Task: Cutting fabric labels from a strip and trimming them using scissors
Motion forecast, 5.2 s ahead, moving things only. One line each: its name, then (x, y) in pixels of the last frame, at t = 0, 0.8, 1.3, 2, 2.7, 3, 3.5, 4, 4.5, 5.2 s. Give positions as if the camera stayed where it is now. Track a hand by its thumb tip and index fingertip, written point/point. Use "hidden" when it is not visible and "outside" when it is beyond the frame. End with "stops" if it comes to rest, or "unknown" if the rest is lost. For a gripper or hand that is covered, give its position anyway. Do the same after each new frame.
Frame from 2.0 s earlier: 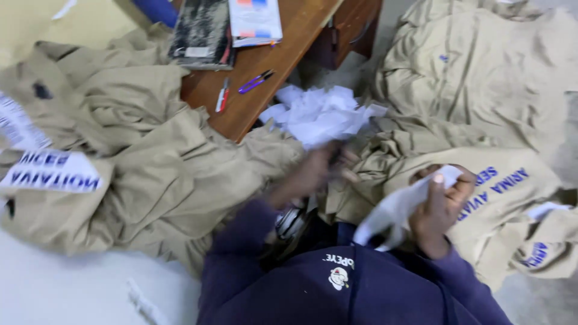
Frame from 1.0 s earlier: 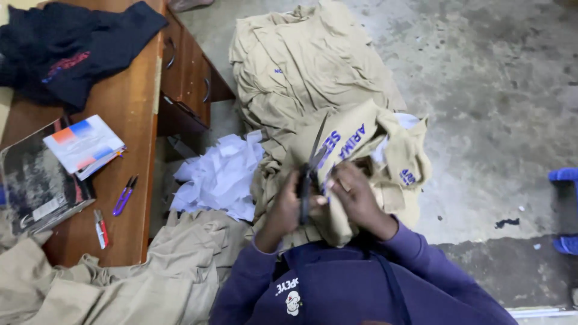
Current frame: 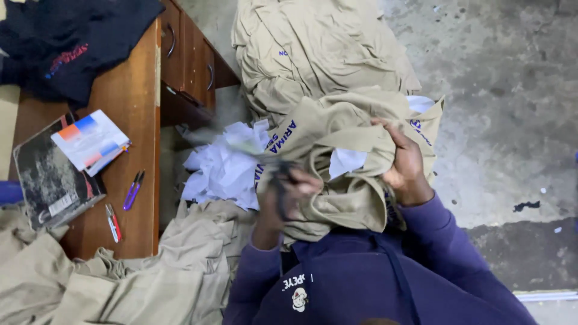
large black-handled scissors: (266, 162) (281, 148) (298, 141) (258, 132) (314, 160) (308, 149) (299, 236) (308, 211) (318, 207) (318, 200)
khaki shirt with blue embroidery: (339, 162) (346, 155) (342, 157) (348, 164) (335, 161) (333, 159) (330, 160) (322, 162) (320, 164) (318, 165)
white backing sheet of small logo: (346, 162) (341, 201) (343, 223) (349, 155) (364, 144) (360, 136) (349, 132) (352, 142) (354, 156) (349, 169)
left hand: (288, 180)/(292, 171) (320, 159)/(311, 154) (316, 177)/(319, 173) (307, 161)/(302, 151) (343, 174)/(343, 159) (326, 163)/(321, 163) (298, 263)/(285, 263) (306, 238)/(299, 240) (317, 237)/(308, 233) (323, 226)/(313, 227)
right hand: (391, 127)/(371, 122) (396, 143)/(346, 136) (364, 154)/(326, 162) (349, 207)/(361, 170) (357, 170)/(356, 168) (358, 164)/(356, 177) (341, 154)/(335, 155) (338, 168)/(338, 176) (336, 190)/(352, 209) (327, 199)/(335, 204)

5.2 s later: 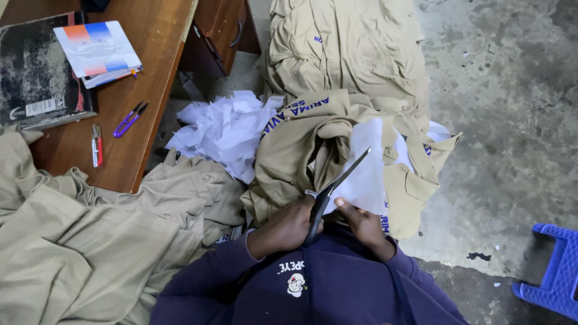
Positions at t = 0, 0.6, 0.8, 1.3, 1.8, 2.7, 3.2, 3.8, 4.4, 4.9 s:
large black-handled scissors: (328, 191) (318, 170) (315, 172) (300, 158) (204, 127) (349, 164) (323, 154) (326, 205) (310, 152) (315, 210)
khaki shirt with blue embroidery: (334, 158) (340, 149) (344, 149) (343, 158) (332, 160) (345, 163) (346, 165) (348, 161) (348, 163) (351, 157)
white backing sheet of small logo: (363, 172) (358, 168) (359, 170) (353, 149) (353, 156) (389, 135) (368, 137) (386, 130) (364, 152) (399, 155)
triangular white backing offcut: hidden hidden hidden (318, 184) (209, 197) (264, 239) (231, 237) (251, 200) hidden hidden
left hand: (325, 218)/(313, 216) (306, 200)/(297, 199) (307, 204)/(301, 197) (304, 170)/(311, 178) (210, 154)/(208, 155) (363, 187)/(354, 175) (339, 188)/(332, 178) (321, 221)/(321, 217) (330, 186)/(330, 179) (299, 236)/(299, 232)
right hand: (333, 194)/(337, 201) (350, 184)/(358, 182) (360, 205)/(366, 206) (335, 202)/(342, 214) (364, 187)/(366, 196) (412, 112)/(419, 112) (371, 163)/(369, 151) (392, 156)/(391, 154) (340, 184)/(336, 181) (383, 177)/(379, 186)

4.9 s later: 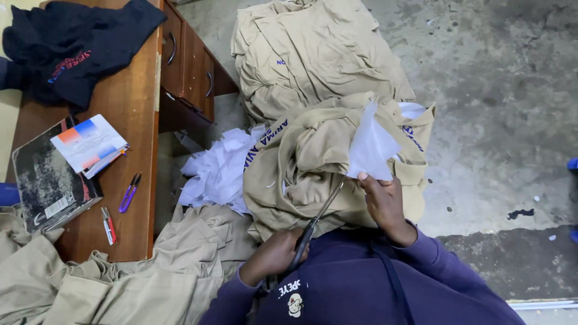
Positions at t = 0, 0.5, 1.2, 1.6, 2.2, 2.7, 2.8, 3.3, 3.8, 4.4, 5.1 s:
large black-handled scissors: (314, 222) (312, 219) (321, 209) (307, 208) (318, 228) (314, 219) (316, 219) (318, 221) (315, 216) (318, 220) (323, 218)
white backing sheet of small logo: (370, 147) (369, 155) (367, 172) (370, 182) (387, 176) (382, 177) (384, 179) (389, 186) (377, 184) (382, 179) (382, 194)
left hand: (306, 252)/(305, 247) (301, 247)/(299, 239) (308, 234)/(303, 233) (282, 219)/(278, 216) (295, 253)/(292, 243) (294, 247)/(292, 239) (296, 248)/(293, 240) (297, 250)/(294, 245) (300, 246)/(297, 235) (303, 250)/(301, 240) (310, 242)/(307, 244)
right hand: (363, 173)/(362, 182) (356, 181)/(361, 192) (345, 199)/(348, 188) (387, 189)/(366, 169) (376, 189)/(373, 184) (369, 183)/(367, 177) (366, 190)/(362, 183) (363, 195)/(362, 186) (339, 214)/(337, 206) (359, 205)/(342, 196) (343, 211)/(342, 205)

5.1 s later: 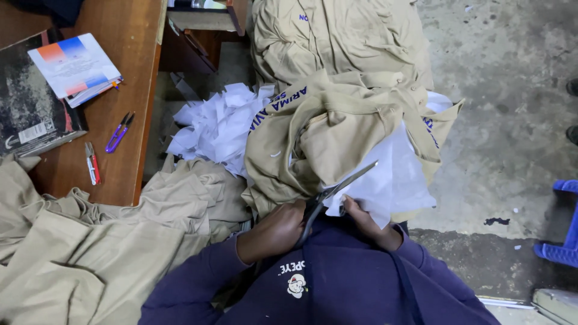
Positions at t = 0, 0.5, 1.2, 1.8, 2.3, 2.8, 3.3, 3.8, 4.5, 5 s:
large black-handled scissors: (325, 195) (330, 189) (314, 179) (304, 198) (307, 198) (308, 201) (318, 200) (321, 189) (328, 170) (211, 136)
khaki shirt with blue embroidery: (336, 143) (341, 141) (343, 135) (353, 137) (341, 141) (340, 137) (336, 139) (336, 137) (337, 142) (327, 146)
white backing sheet of small logo: (388, 181) (381, 186) (382, 178) (397, 180) (375, 187) (376, 186) (379, 188) (379, 188) (370, 195) (245, 143)
left hand: (308, 217)/(303, 218) (311, 212)/(306, 207) (285, 186)/(279, 171) (269, 220)/(272, 213) (276, 221)/(278, 215) (275, 226)/(279, 219) (295, 224)/(286, 218) (294, 215)/(290, 203) (320, 210)/(320, 182) (230, 148)/(222, 143)
right hand: (344, 191)/(344, 184) (342, 191)/(335, 188) (383, 185)/(373, 178) (389, 173)/(381, 158) (363, 196)/(363, 178) (363, 191)/(369, 166) (362, 188)/(375, 172) (363, 187)/(370, 187) (354, 200)/(363, 184) (343, 178)/(361, 149)

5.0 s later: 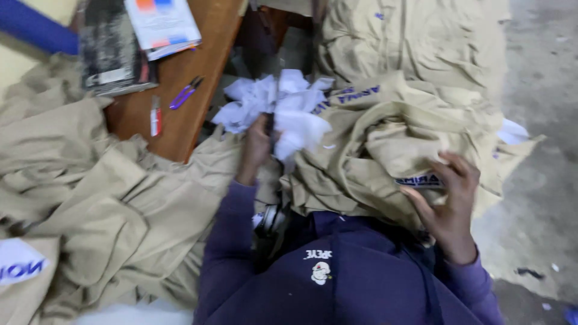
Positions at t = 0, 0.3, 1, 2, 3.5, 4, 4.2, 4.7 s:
large black-handled scissors: (269, 117) (263, 114) (380, 130) (362, 134) (310, 72) (325, 85) (338, 96) (337, 104)
khaki shirt with blue embroidery: (393, 153) (393, 159) (401, 155) (421, 163) (410, 153) (403, 157) (406, 162) (410, 163)
white backing sheet of small logo: (298, 131) (288, 119) hidden hidden hidden hidden hidden hidden
long white backing sheet with lettering: hidden hidden hidden hidden (355, 97) (372, 98) (392, 138) (422, 133)
left hand: (283, 132)/(277, 126) (267, 131)/(255, 127) (389, 188)/(387, 157) (376, 175)/(373, 165) (334, 110)/(339, 95) (342, 96)/(339, 83) (350, 107)/(360, 102) (364, 131)/(359, 134)
right hand: (401, 190)/(430, 164) (428, 163)/(425, 156) (382, 172)/(375, 163) (395, 143)/(389, 157) (370, 149)/(370, 153) (364, 207)/(374, 220) (442, 172)/(427, 166) (423, 192)/(428, 201)

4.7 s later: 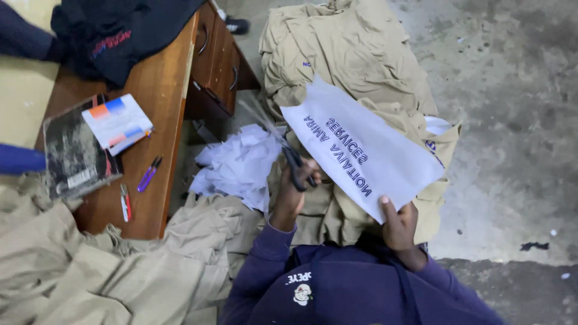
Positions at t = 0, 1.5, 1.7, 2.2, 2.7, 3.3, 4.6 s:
large black-handled scissors: (284, 144) (316, 55) (335, 55) (306, 188) (291, 247) (308, 228) (323, 158)
khaki shirt with blue embroidery: (361, 176) (361, 176) (363, 173) (360, 176) (351, 177) (339, 174) (356, 168)
long white backing sheet with lettering: (361, 149) (379, 142) (375, 142) (352, 147) (342, 124) (349, 126) (352, 139)
left hand: (314, 160)/(312, 164) (334, 88)/(331, 80) (349, 70)/(339, 66) (307, 218)/(304, 225) (290, 277)/(275, 281) (314, 254)/(306, 262) (333, 187)/(338, 194)
right hand: (380, 199)/(389, 205) (384, 194)/(389, 205) (369, 202)/(365, 204) (338, 191)/(333, 198) (329, 162)/(327, 169) (327, 179)/(333, 174) (357, 208)/(358, 203)

